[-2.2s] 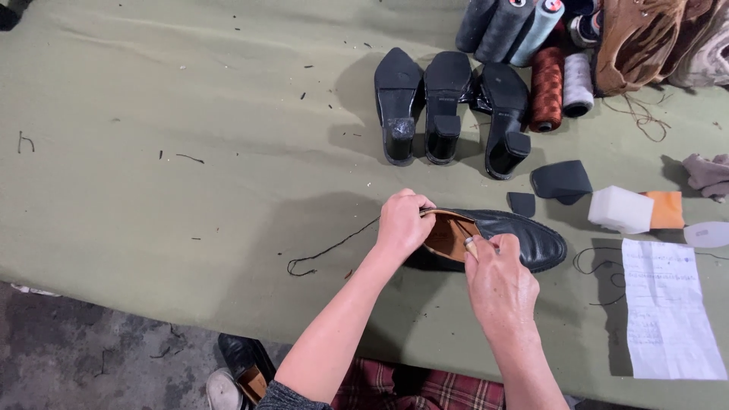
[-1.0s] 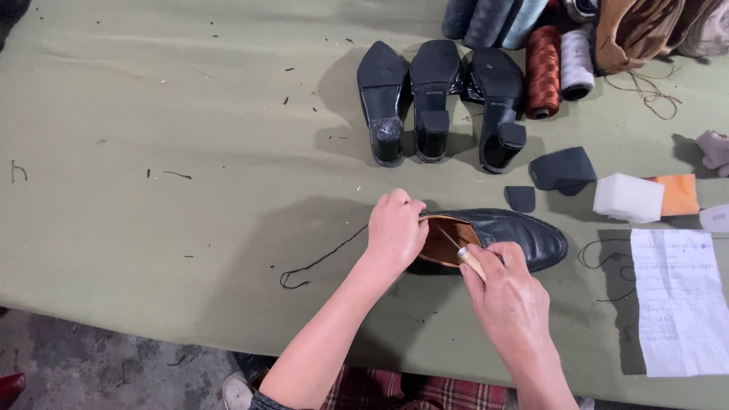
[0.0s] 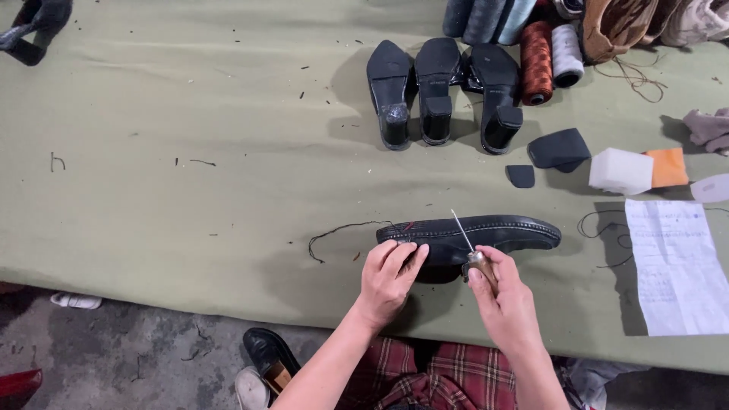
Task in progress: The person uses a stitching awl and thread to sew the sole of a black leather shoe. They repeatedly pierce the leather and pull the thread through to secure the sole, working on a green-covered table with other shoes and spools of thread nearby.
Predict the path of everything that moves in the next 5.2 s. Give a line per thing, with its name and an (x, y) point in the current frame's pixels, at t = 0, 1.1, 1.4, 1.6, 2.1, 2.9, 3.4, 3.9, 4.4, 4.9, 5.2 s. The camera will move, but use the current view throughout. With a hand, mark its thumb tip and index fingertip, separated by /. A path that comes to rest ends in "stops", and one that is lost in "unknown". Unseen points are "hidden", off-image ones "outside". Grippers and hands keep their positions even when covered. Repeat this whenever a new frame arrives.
length of black thread: (336, 229) (336, 229) (331, 231) (332, 229) (332, 229) (332, 229) (332, 229) (322, 234) (341, 228) (330, 232) (330, 232)
left hand: (412, 248)/(425, 247) (398, 243)/(398, 229) (396, 217)/(397, 228) (382, 223)/(382, 207) (420, 243)/(420, 243) (401, 257)/(398, 258) (361, 245)/(369, 227) (371, 230)/(378, 225) (344, 270)/(347, 275) (414, 241)/(415, 235) (413, 238)/(416, 240)

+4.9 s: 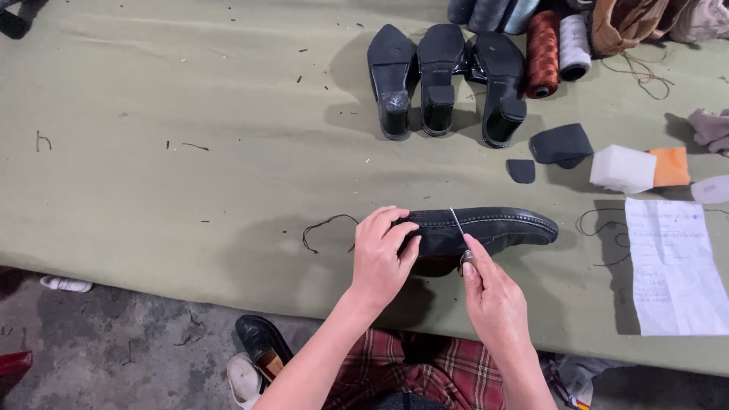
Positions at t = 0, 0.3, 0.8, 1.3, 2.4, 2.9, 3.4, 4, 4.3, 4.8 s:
black leather loafer: (467, 233) (468, 230) (469, 229) (468, 198) stops
wooden-handled stitching awl: (467, 256) (466, 259) (460, 290) (455, 245) (430, 203) (429, 203) (429, 204) (429, 204) (430, 204) (435, 208)
left hand: (413, 233)/(414, 228) (413, 230)/(415, 233) (425, 241)/(418, 217) (397, 189)/(408, 177) (401, 175)/(406, 173) (401, 175)/(406, 173) (400, 175)/(406, 173) (401, 177)/(406, 174) stops
right hand: (469, 269)/(469, 238) (468, 275)/(468, 244) (460, 306)/(460, 278) (456, 260)/(458, 236) (432, 214)/(439, 198) (430, 216)/(438, 198) (431, 216)/(438, 199) (431, 216)/(436, 198) (430, 216)/(437, 199) (434, 219)/(441, 203)

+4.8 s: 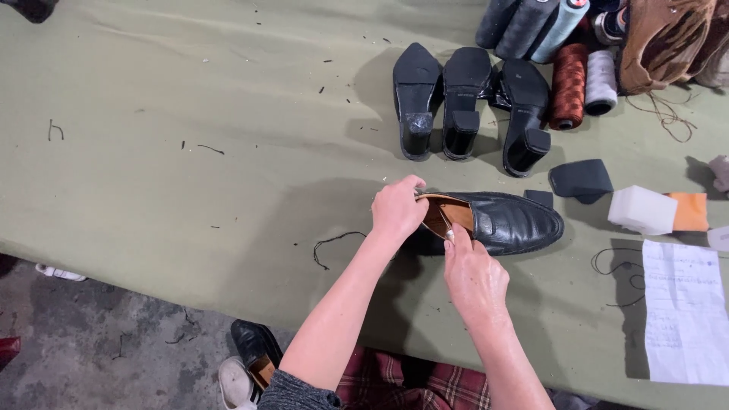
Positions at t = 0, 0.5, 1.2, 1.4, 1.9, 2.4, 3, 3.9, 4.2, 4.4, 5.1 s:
wooden-handled stitching awl: (450, 235) (453, 238) (449, 234) (445, 230) (443, 234) (442, 233) (442, 231) (442, 225) (439, 223) (441, 224) (436, 216)
left hand: (421, 202)/(423, 191) (420, 202)/(427, 198) (420, 200)/(426, 197) (419, 200)/(425, 195) (418, 200)/(425, 196) (418, 200)/(426, 196) (418, 201)/(425, 197) (419, 199)/(421, 197) (419, 199)/(416, 199) (422, 197)/(417, 201) (421, 196)/(415, 208)
right hand: (449, 246)/(457, 230) (451, 249)/(457, 235) (449, 245)/(452, 232) (447, 244)/(447, 228) (445, 246)/(445, 229) (442, 244)/(445, 228) (441, 245)/(444, 228) (441, 245)/(439, 219) (437, 240)/(437, 216) (441, 244)/(440, 217) (433, 236)/(434, 211)

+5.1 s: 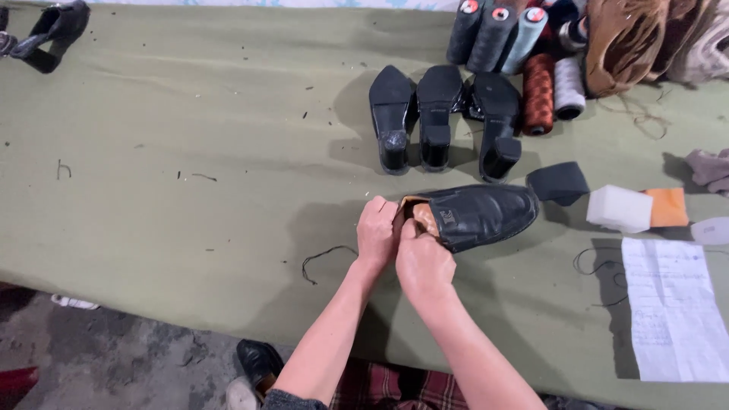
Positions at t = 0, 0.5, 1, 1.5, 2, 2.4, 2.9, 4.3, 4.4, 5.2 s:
black leather loafer: (461, 218) (459, 213) (458, 218) (458, 217) (456, 219) (457, 217) (466, 239) (465, 245) (464, 243) (460, 258)
wooden-handled stitching awl: (417, 227) (413, 225) (412, 224) (412, 223) (414, 224) (412, 219) (422, 265) (433, 280) (433, 278) (427, 299)
left hand: (398, 209)/(394, 221) (396, 207)/(393, 220) (399, 208)/(396, 219) (399, 208)/(396, 220) (401, 209)/(396, 220) (399, 208)/(395, 219) (414, 239)/(415, 228) (400, 258)/(409, 244) (398, 256)/(409, 236) (405, 260)/(415, 261)
right hand: (415, 246)/(415, 222) (410, 238)/(410, 217) (411, 236)/(414, 222) (412, 234)/(414, 221) (412, 229)/(416, 220) (413, 221)/(414, 215) (421, 271)/(427, 253) (431, 291)/(438, 271) (429, 291)/(439, 272) (422, 307)/(418, 311)

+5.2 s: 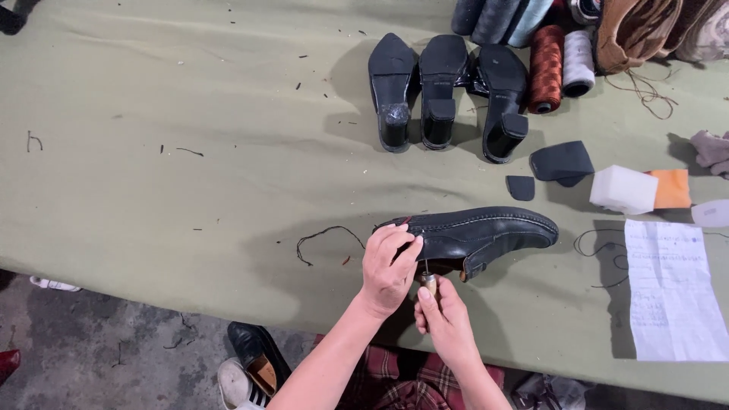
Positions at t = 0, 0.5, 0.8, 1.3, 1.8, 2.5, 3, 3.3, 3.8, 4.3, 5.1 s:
black leather loafer: (467, 238) (465, 242) (465, 234) (465, 204) (465, 199) (466, 201) (469, 192) (466, 196) (467, 194) (464, 196) (471, 239)
wooden-handled stitching awl: (428, 280) (426, 288) (432, 274) (425, 215) (420, 208) (421, 207) (424, 200) (418, 203) (416, 204) (417, 204) (437, 276)
left hand: (408, 240)/(420, 240) (414, 247)/(422, 248) (407, 240)/(416, 232) (397, 193)/(399, 195) (399, 192)/(397, 200) (402, 187)/(400, 199) (399, 189)/(398, 199) (400, 190)/(399, 198) (398, 192)/(400, 199) (398, 189)/(400, 199) (421, 253)/(430, 252)
right hand: (423, 289)/(418, 293) (433, 283)/(432, 318) (431, 280)/(424, 288) (424, 228)/(436, 226) (420, 219)/(430, 212) (417, 208)/(423, 212) (426, 219)/(429, 203) (417, 206)/(424, 208) (415, 206)/(421, 212) (417, 206)/(421, 213) (431, 283)/(432, 272)

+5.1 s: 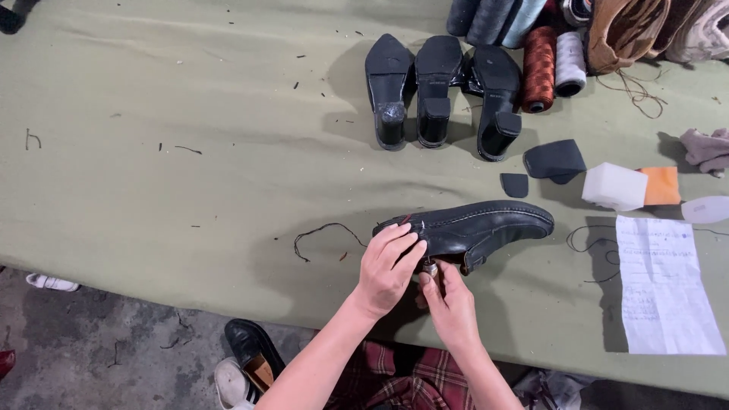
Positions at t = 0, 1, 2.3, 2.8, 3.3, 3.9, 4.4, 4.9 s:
left hand: (415, 247)/(423, 245) (386, 255)/(389, 237) (408, 233)/(410, 241) (405, 222)/(408, 229) (398, 225)/(407, 230) (393, 224)/(399, 237) (397, 215)/(401, 230) (407, 227)/(414, 240)

